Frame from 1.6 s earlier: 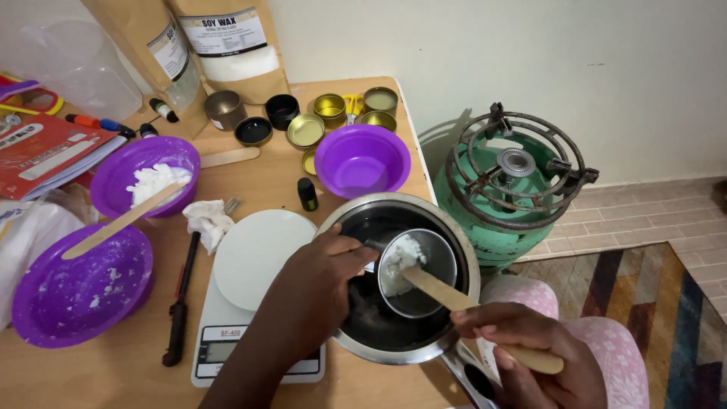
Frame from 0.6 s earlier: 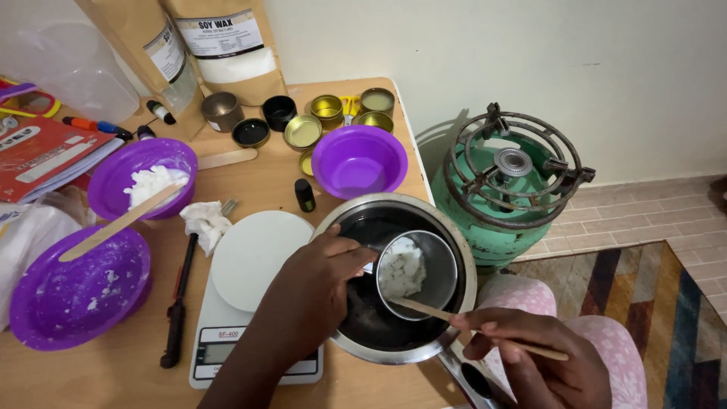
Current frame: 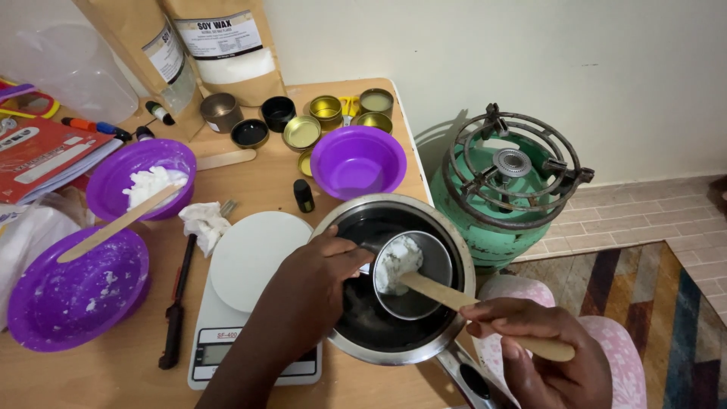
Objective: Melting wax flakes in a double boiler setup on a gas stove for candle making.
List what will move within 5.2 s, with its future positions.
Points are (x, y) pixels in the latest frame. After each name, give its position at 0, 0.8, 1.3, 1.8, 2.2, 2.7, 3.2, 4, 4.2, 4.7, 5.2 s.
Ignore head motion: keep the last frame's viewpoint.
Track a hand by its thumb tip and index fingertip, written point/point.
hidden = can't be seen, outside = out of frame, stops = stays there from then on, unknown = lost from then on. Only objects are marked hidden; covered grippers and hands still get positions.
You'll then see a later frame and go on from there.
wooden stirring stick: (486, 315) (497, 303) (497, 320) (477, 330) (472, 320) (490, 309) (500, 336) (479, 313) (479, 309) (489, 334) (493, 321)
small metal melting cup: (412, 275) (417, 280) stops
right hand: (503, 349)/(504, 330) (517, 336)/(515, 318) (523, 350)/(518, 333) (500, 358)/(493, 338) (497, 352)/(487, 334) (506, 348)/(500, 328) (527, 362)/(522, 343) (500, 349)/(493, 326) (500, 344)/(495, 322) (518, 350)/(510, 334) (505, 349)/(505, 333)

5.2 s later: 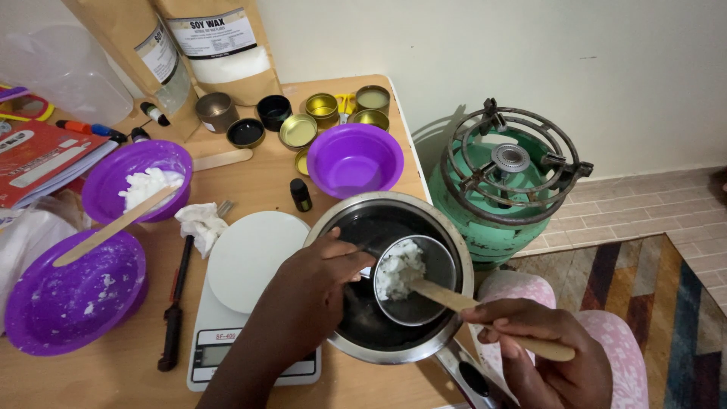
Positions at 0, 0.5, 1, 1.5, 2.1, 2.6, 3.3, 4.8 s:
wooden stirring stick: (490, 318) (478, 305) (474, 321) (488, 333) (523, 336) (489, 335) (486, 313) (484, 323)
right hand: (501, 346)/(502, 330) (494, 344)/(493, 322) (488, 357)/(485, 337) (517, 365)/(508, 342) (566, 357)/(558, 342) (505, 362)/(506, 344) (497, 349)/(499, 331) (492, 356)/(490, 342)

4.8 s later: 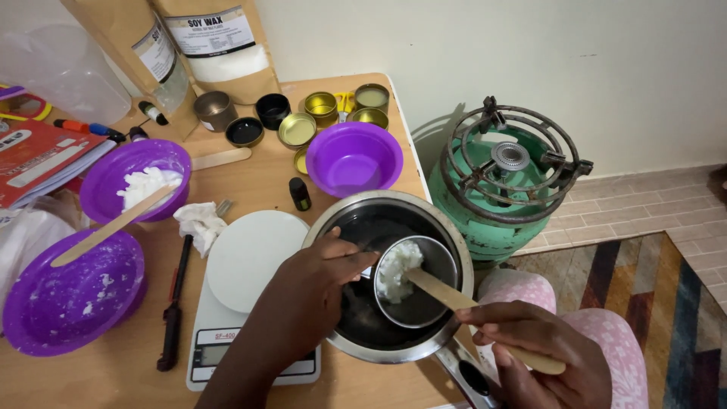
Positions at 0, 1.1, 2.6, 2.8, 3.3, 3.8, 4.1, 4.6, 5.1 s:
wooden stirring stick: (484, 320) (484, 327) (481, 325) (480, 324) (488, 317) (474, 313) (466, 323) (491, 331) (471, 331)
right hand: (492, 354)/(491, 340) (492, 358)/(493, 342) (508, 339)/(498, 326) (510, 340)/(498, 328) (512, 343)/(505, 341) (486, 353)/(472, 337) (487, 362)/(467, 341) (527, 355)/(519, 336) (499, 359)/(485, 350)

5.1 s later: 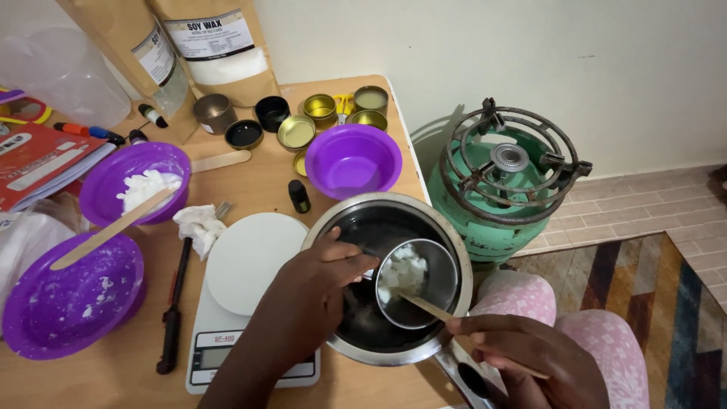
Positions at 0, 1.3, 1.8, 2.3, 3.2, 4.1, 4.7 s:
wooden stirring stick: (470, 333) (480, 322) (467, 321) (470, 326) (481, 315) (468, 321) (465, 311)
small metal melting cup: (417, 284) (417, 278) (416, 277) (414, 277) (413, 274) (412, 275) (410, 269)
right hand: (499, 361)/(484, 353) (515, 346)/(503, 326) (501, 339)/(479, 320) (498, 348)/(482, 341) (500, 359)/(482, 339) (504, 344)/(487, 325) (500, 350)/(471, 334)

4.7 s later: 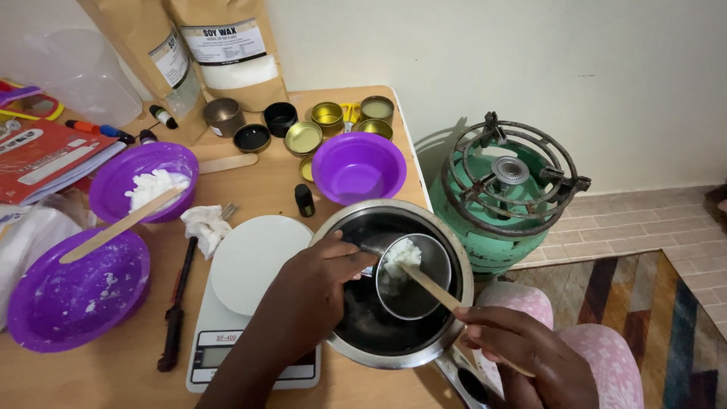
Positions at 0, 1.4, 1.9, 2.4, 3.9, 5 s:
right hand: (500, 358)/(472, 341) (484, 355)/(469, 329) (505, 350)/(490, 321) (495, 343)/(476, 323) (475, 381)/(461, 356) (493, 350)/(479, 333)

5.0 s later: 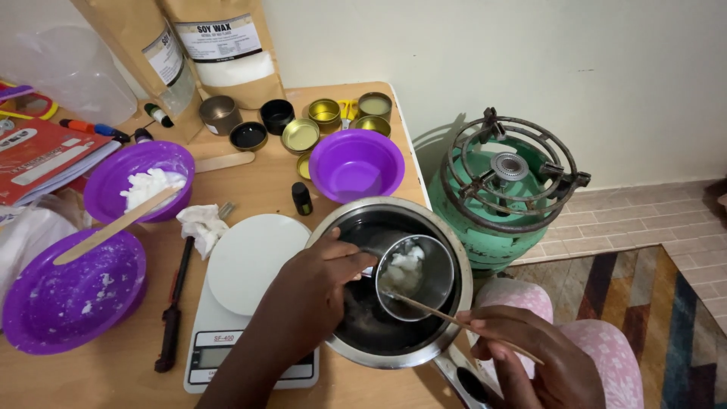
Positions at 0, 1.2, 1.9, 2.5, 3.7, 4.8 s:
wooden stirring stick: (466, 327) (496, 322) (460, 308) (461, 322) (486, 325) (464, 329)
right hand: (492, 348)/(478, 331) (519, 373)/(516, 351) (477, 354)/(462, 342) (489, 342)/(478, 324) (519, 371)/(507, 348) (494, 351)/(477, 326)

